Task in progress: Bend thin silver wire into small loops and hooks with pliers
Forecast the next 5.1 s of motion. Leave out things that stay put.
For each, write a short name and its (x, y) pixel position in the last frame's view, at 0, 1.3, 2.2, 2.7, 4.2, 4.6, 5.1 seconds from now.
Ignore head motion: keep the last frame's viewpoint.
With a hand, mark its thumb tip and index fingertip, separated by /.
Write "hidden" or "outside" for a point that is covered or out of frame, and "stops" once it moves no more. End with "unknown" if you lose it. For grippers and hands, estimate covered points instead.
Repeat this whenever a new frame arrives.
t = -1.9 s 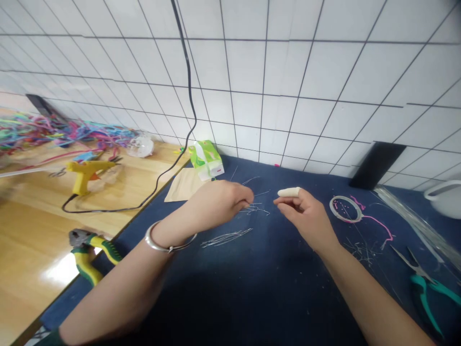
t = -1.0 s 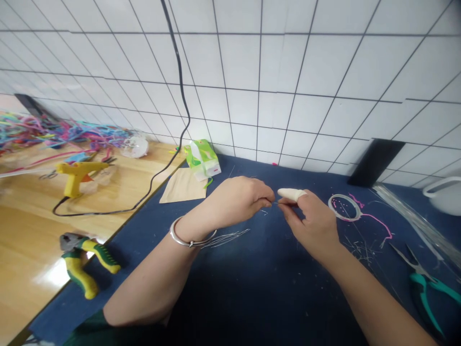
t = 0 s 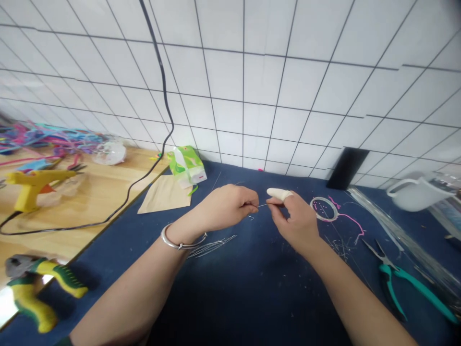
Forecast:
thin silver wire with pink flecks: (262, 205) (274, 204) (269, 193) (267, 196) (319, 253) (315, 252) (316, 250)
left hand: (255, 207)/(255, 212) (278, 197)/(274, 202) (267, 188)/(268, 188) (273, 223)/(289, 227) (307, 242)/(305, 245) (302, 234)/(302, 239) (302, 239)/(303, 242)
right hand: (274, 203)/(269, 197) (290, 195)/(295, 180) (274, 202)/(277, 191) (276, 207)/(284, 194) (327, 261)/(325, 253) (333, 272)/(327, 262) (334, 263)/(331, 257)

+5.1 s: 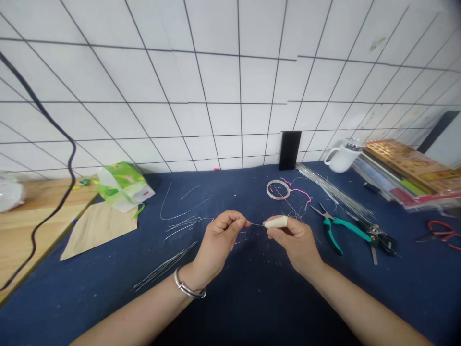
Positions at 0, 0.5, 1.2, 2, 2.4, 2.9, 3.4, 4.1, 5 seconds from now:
thin silver wire with pink flecks: (256, 225) (257, 228) (257, 226) (264, 228) (262, 215) (255, 197) (256, 195) (255, 204) (261, 199)
left hand: (243, 220)/(246, 222) (243, 222)/(247, 223) (243, 227)/(248, 222) (255, 231)/(257, 235) (258, 222)/(261, 221) (251, 202)/(252, 203) (253, 201)/(253, 203) (258, 206)/(256, 212) (261, 205)/(260, 208)
right hand: (271, 230)/(268, 227) (270, 231)/(273, 223) (280, 220)/(268, 230) (280, 229)/(276, 227) (280, 212)/(276, 219) (269, 196)/(270, 206) (267, 192)/(265, 195) (267, 202)/(262, 204) (271, 194)/(267, 192)

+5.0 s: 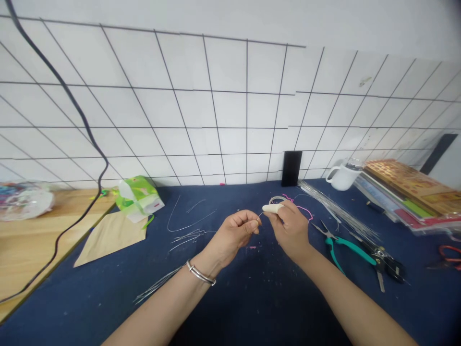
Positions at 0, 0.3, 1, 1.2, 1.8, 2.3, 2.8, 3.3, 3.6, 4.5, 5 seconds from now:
thin silver wire with pink flecks: (260, 215) (262, 214) (259, 222) (259, 215) (260, 209) (259, 214) (256, 212) (253, 210) (253, 205) (255, 216) (267, 223)
left hand: (260, 221)/(259, 224) (260, 221)/(262, 223) (257, 226)/(256, 230) (254, 218)/(254, 220) (253, 215)/(255, 214) (254, 218)/(254, 220) (252, 215)/(253, 217) (248, 210)/(248, 212) (225, 197)/(230, 200) (233, 209)/(245, 212) (264, 230)/(266, 218)
right hand: (270, 211)/(266, 209) (271, 210)/(267, 207) (265, 222)/(262, 219) (267, 216)/(265, 212) (268, 212)/(267, 206) (268, 215)/(267, 206) (267, 217)/(261, 210) (263, 219)/(258, 212) (267, 211)/(265, 205) (265, 213)/(265, 206) (276, 205)/(279, 200)

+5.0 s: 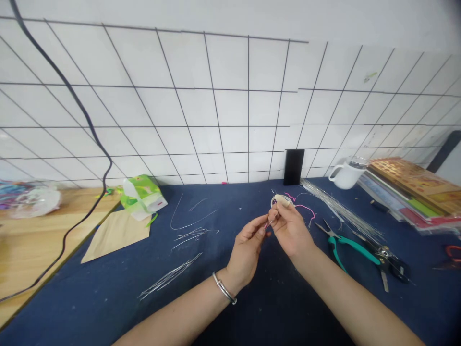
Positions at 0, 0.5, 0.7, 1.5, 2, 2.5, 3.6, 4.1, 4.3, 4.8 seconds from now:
thin silver wire with pink flecks: (269, 222) (260, 220) (263, 219) (262, 225) (266, 215) (263, 211) (258, 210) (258, 211) (258, 212) (257, 216)
left hand: (266, 228)/(268, 216) (251, 213)/(255, 207) (255, 217)/(259, 211) (258, 222)/(254, 216) (263, 221)/(264, 219) (259, 218)/(263, 218) (254, 213)/(256, 217) (253, 214)/(256, 211) (252, 213)/(255, 209) (250, 210)/(253, 212)
right hand: (279, 204)/(281, 198) (272, 207)/(273, 202) (274, 204)/(275, 195) (267, 212)/(267, 206) (278, 204)/(281, 197) (277, 206)/(279, 197) (270, 213)/(266, 207) (270, 214)/(267, 209) (270, 214)/(267, 210) (266, 215)/(264, 210)

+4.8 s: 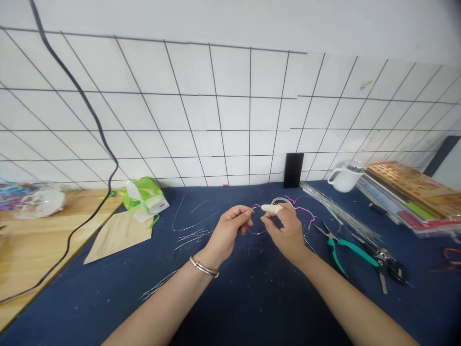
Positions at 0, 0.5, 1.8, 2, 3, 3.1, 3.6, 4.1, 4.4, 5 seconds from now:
teal-handled needle-nose pliers: (335, 242) (335, 242) (335, 242) (335, 242) (335, 242) (335, 242) (335, 242) (335, 242) (340, 249) (342, 248)
thin silver wire with pink flecks: (258, 217) (258, 219) (261, 219) (263, 223) (262, 225) (262, 225) (264, 229) (261, 229) (266, 234) (265, 230)
left hand: (251, 212)/(254, 214) (255, 215)/(256, 217) (257, 220)/(257, 216) (257, 220)/(258, 219) (255, 221)/(256, 224) (256, 222)/(257, 225) (260, 223)/(258, 228) (257, 221)/(257, 225) (262, 226)/(261, 228) (258, 223)/(262, 227)
right hand: (267, 217)/(265, 211) (267, 216)/(263, 210) (272, 212)/(268, 209) (272, 212)/(267, 210) (268, 217)/(264, 217) (267, 218)/(265, 218) (267, 217)/(265, 216) (326, 242)/(330, 244) (333, 267)/(344, 246) (345, 259)/(344, 244)

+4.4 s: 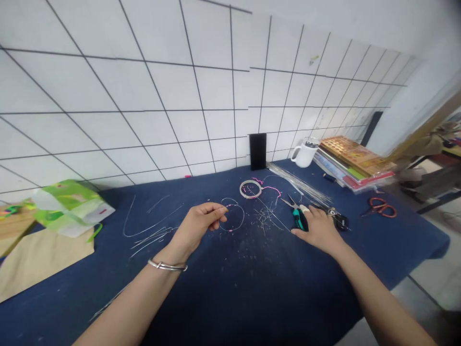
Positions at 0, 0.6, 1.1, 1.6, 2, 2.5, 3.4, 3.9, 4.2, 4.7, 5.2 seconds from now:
teal-handled needle-nose pliers: (298, 214) (300, 213) (262, 213) (254, 214) (256, 215) (255, 216) (254, 217) (254, 222) (258, 222) (264, 225) (269, 222)
thin silver wire with pink flecks: (231, 215) (228, 211) (226, 215) (218, 199) (229, 209) (234, 212) (233, 222) (231, 232) (228, 235) (232, 243) (234, 244)
left hand: (226, 209)/(227, 210) (221, 207)/(226, 209) (221, 206)/(226, 211) (219, 201)/(226, 205) (230, 207)/(235, 212) (232, 211)/(236, 218) (232, 217)/(236, 222) (229, 222)/(232, 228) (226, 223)/(229, 226) (236, 227)/(238, 232) (241, 231)/(243, 232)
right hand: (295, 230)/(304, 212) (304, 222)/(304, 209) (273, 219)/(268, 207) (266, 222)/(260, 211) (266, 223)/(260, 213) (265, 224)/(259, 213) (265, 225)/(259, 214) (265, 231)/(258, 219) (272, 232)/(265, 225) (280, 234)/(273, 231) (283, 231)/(274, 227)

